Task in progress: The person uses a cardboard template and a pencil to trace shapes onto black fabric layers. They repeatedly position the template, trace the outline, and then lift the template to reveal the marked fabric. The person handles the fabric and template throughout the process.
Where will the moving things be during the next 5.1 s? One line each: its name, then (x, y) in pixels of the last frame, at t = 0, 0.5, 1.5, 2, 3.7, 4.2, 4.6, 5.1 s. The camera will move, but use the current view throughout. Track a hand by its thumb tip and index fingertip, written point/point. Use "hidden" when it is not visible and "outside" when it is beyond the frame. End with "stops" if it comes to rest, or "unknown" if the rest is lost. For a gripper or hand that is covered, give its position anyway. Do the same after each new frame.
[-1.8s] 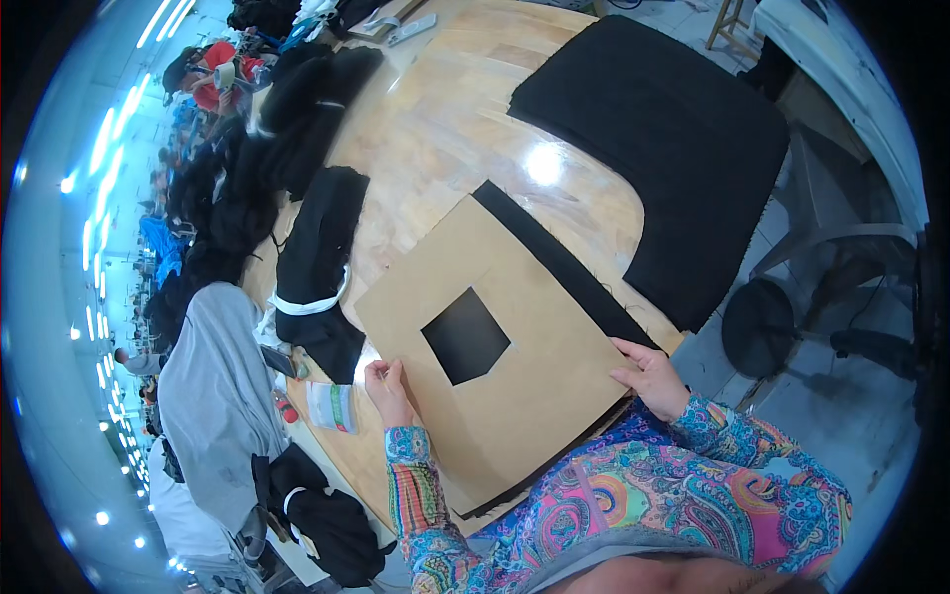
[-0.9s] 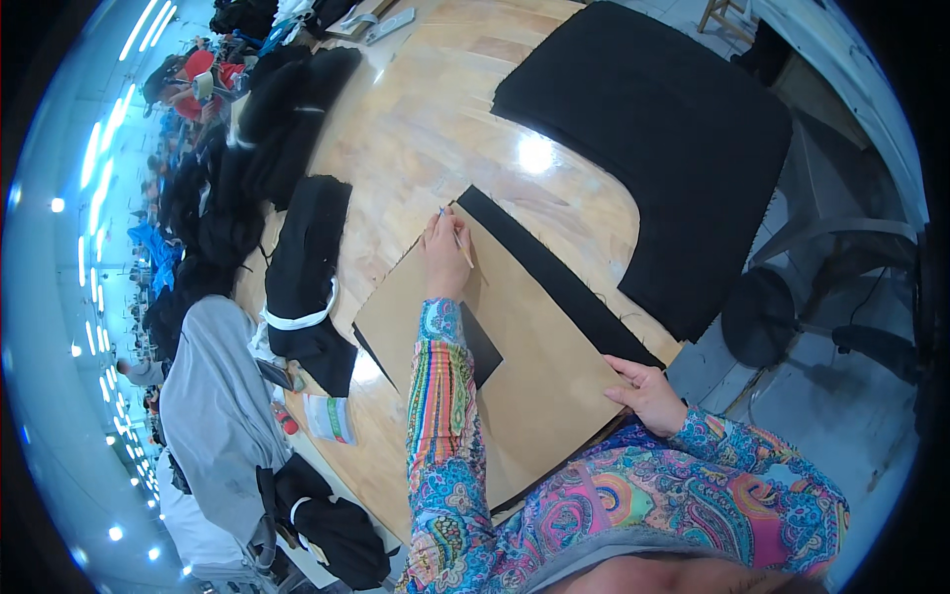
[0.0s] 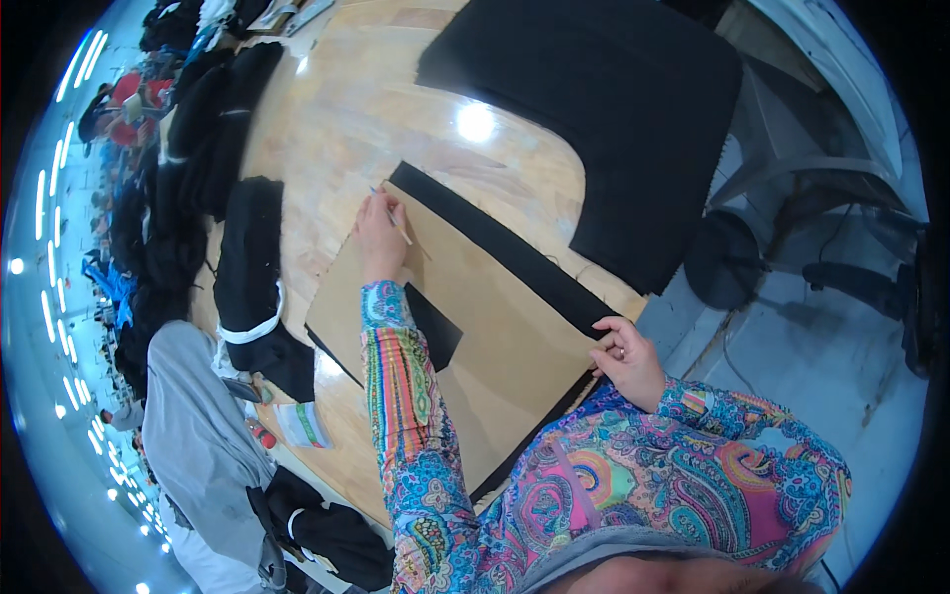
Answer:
thin marking pencil: (398, 224) (396, 222) (398, 223) (410, 221) (392, 296) (357, 352) stops
left hand: (400, 206)/(393, 202) (399, 205)/(394, 200) (401, 205)/(395, 199) (404, 203)/(399, 198) (406, 283)/(406, 282) (369, 335)/(370, 332) stops
right hand: (594, 353)/(593, 332) (596, 351)/(588, 346) (597, 348)/(585, 336) (578, 345)/(580, 338) (478, 288)/(436, 282) (529, 300)/(436, 276) (519, 296)/(436, 276) (531, 304)/(436, 275)

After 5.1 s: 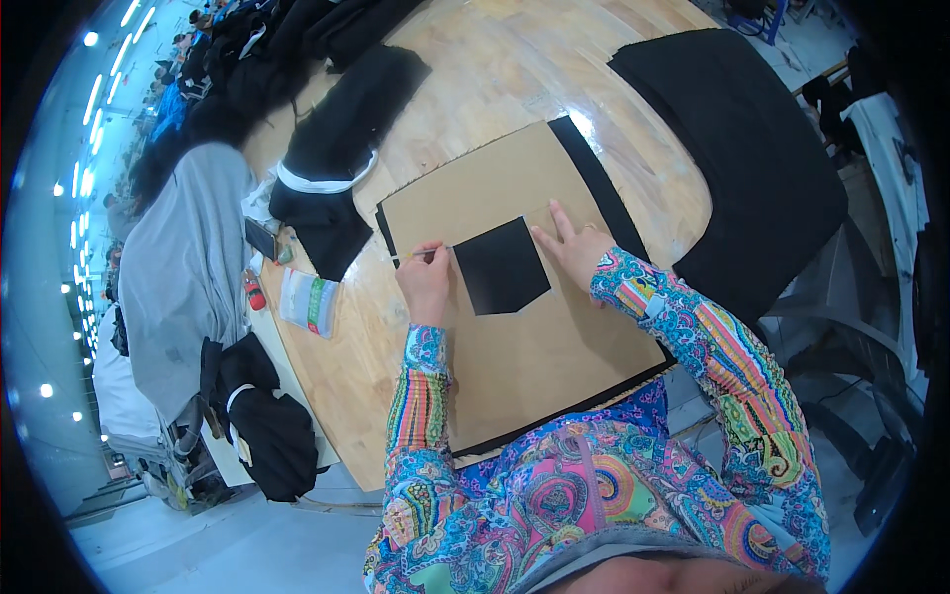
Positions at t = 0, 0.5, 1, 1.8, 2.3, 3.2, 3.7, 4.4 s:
thin marking pencil: (420, 254) (420, 255) (437, 284) (463, 319) (491, 321) (491, 320) (464, 319) (510, 310)
left hand: (439, 247)/(436, 247) (439, 248)/(437, 249) (454, 280)/(451, 278) (484, 315)/(484, 312) (505, 315)/(504, 311) (506, 314)/(506, 312) (480, 316)/(479, 313) (526, 304)/(525, 298)
right hand: (605, 298)/(535, 228) (587, 263)/(536, 231) (588, 263)/(536, 232) (584, 258)/(536, 230) (586, 264)/(536, 230) (588, 265)/(537, 231) (587, 262)/(537, 228) (599, 289)/(534, 227)

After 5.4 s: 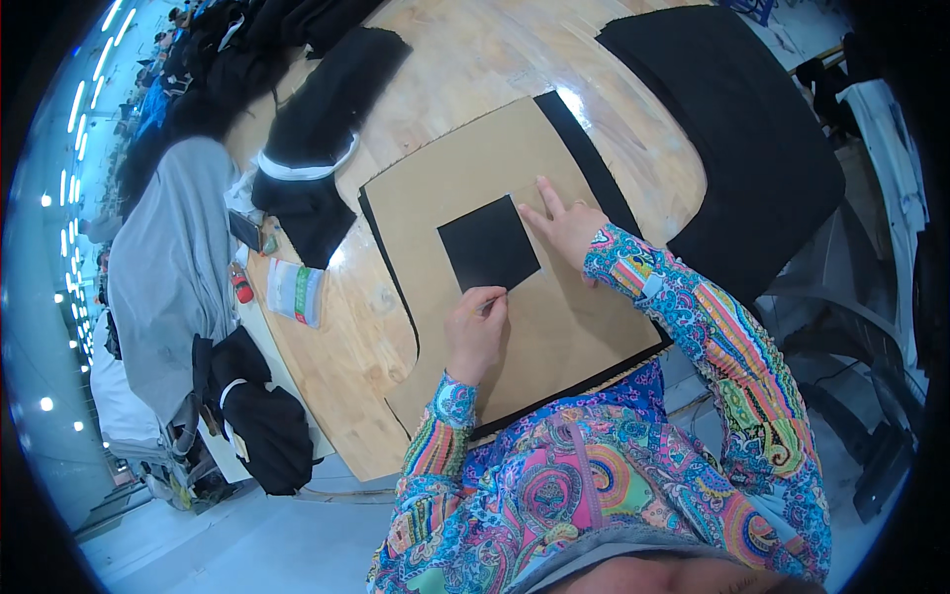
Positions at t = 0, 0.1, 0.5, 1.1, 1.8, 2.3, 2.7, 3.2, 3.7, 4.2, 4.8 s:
brown cardboard template with pocket cutout: (520, 300) (519, 300) (520, 301) (517, 300) (519, 303) (532, 302) (521, 297) (468, 316) (337, 369) (346, 361) (346, 361)
thin marking pencil: (488, 304) (488, 305) (486, 307) (482, 209) (501, 228) (515, 281) (407, 335) (357, 368) (302, 430) (559, 352) (520, 346)
black fabric panel: (505, 257) (505, 257) (505, 257) (505, 257) (505, 257) (505, 257) (505, 257) (505, 257) (502, 291) (501, 295) (506, 276)
left hand: (501, 297)/(501, 292) (501, 298)/(501, 293) (498, 299)/(498, 295) (498, 200)/(497, 198) (512, 222)/(511, 218) (523, 274)/(524, 264) (412, 317)/(409, 315) (371, 353)/(361, 367) (299, 415)/(288, 419) (585, 344)/(568, 340) (560, 327)/(546, 333)
right hand: (599, 276)/(525, 204) (598, 276)/(525, 205) (599, 276)/(525, 205) (593, 273)/(522, 205) (566, 236)/(526, 207) (569, 242)/(524, 208) (589, 257)/(596, 196) (615, 255)/(624, 220) (634, 333)/(644, 312) (583, 317)/(617, 328) (563, 401)/(568, 355)

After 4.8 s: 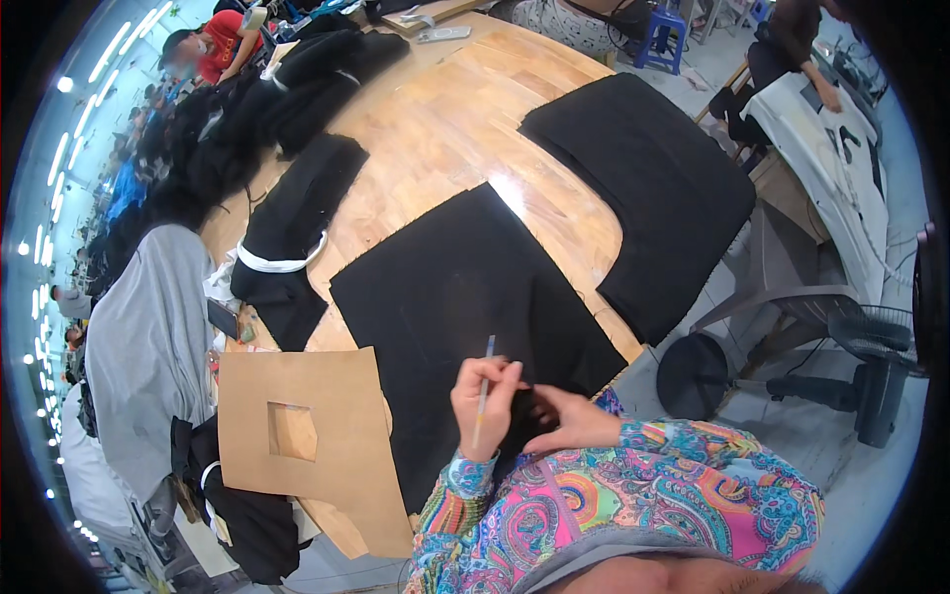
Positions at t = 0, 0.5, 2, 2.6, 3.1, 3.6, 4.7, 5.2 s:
brown cardboard template with pocket cutout: (325, 443) (325, 443) (325, 443) (325, 443) (329, 429) (331, 440) (274, 461) (410, 383)
thin marking pencil: (484, 391) (438, 448) (643, 286) (587, 342) (323, 479) hidden (251, 550) (290, 464)
black fabric panel: (463, 327) (479, 314) (640, 155) (657, 188) stops
left hand: (516, 369)/(504, 377) (439, 427)/(428, 428) (648, 277)/(652, 275) (601, 338)/(597, 330) (320, 453)/(312, 459) (315, 475)/(294, 487) (219, 514)/(218, 525) (287, 424)/(277, 425)
right hand: (531, 438)/(529, 401) (493, 369)/(493, 377) (709, 153)/(719, 146) (730, 175)/(738, 159) (793, 414)/(756, 422) (731, 502)/(693, 555) (776, 433)/(694, 452) (580, 296)/(555, 288)

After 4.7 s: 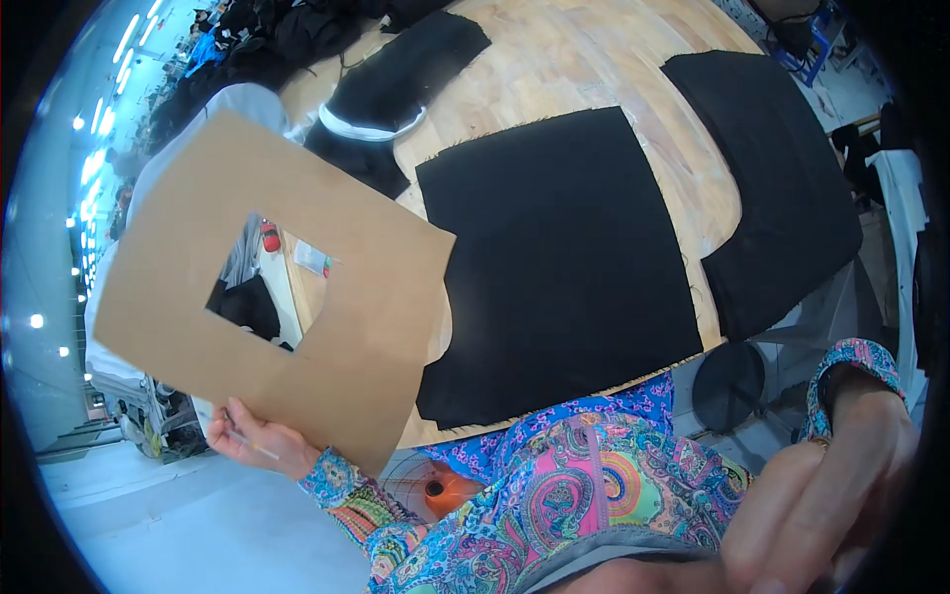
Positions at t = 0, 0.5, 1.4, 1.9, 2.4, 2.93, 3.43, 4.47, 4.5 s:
brown cardboard template with pocket cutout: (304, 349) (482, 296) (559, 310) (579, 298) (581, 293) (581, 292) (585, 293) stops
thin marking pencil: (255, 447) (321, 362) (450, 222) (575, 157) (575, 155) (578, 173) (571, 154) stops
left hand: (230, 405)/(226, 415) (329, 314)/(317, 314) (467, 222)/(460, 210) (582, 146)/(581, 128) (583, 146)/(581, 130) stops
right hand: (821, 571)/(775, 575) (701, 281)/(674, 258) (660, 356)/(658, 321) (663, 356)/(656, 321) (664, 356)/(656, 320) (661, 357)/(653, 323) (656, 372)/(665, 353) (670, 368)/(668, 349) (670, 368)/(668, 349)

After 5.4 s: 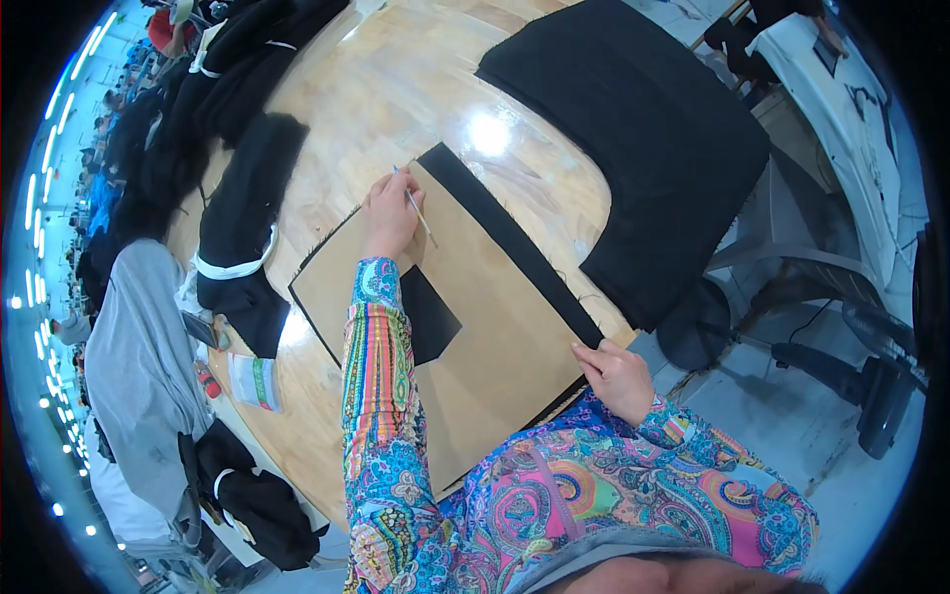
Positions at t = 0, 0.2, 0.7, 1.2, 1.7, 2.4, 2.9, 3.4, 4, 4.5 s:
thin marking pencil: (417, 208) (416, 206) (423, 203) (384, 278) (394, 275) (343, 329) (343, 327) (344, 327) (344, 327) (374, 355)
left hand: (421, 192)/(414, 182) (421, 192)/(414, 182) (426, 189)/(420, 182) (402, 265)/(407, 261) (411, 266)/(409, 264) (357, 314)/(358, 310) (360, 310)/(362, 309) (358, 313)/(359, 312) (359, 314)/(360, 312) (383, 347)/(384, 344)
right hand: (587, 364)/(581, 350) (579, 348)/(577, 337) (471, 264)/(452, 248) (466, 263)/(444, 246) stops

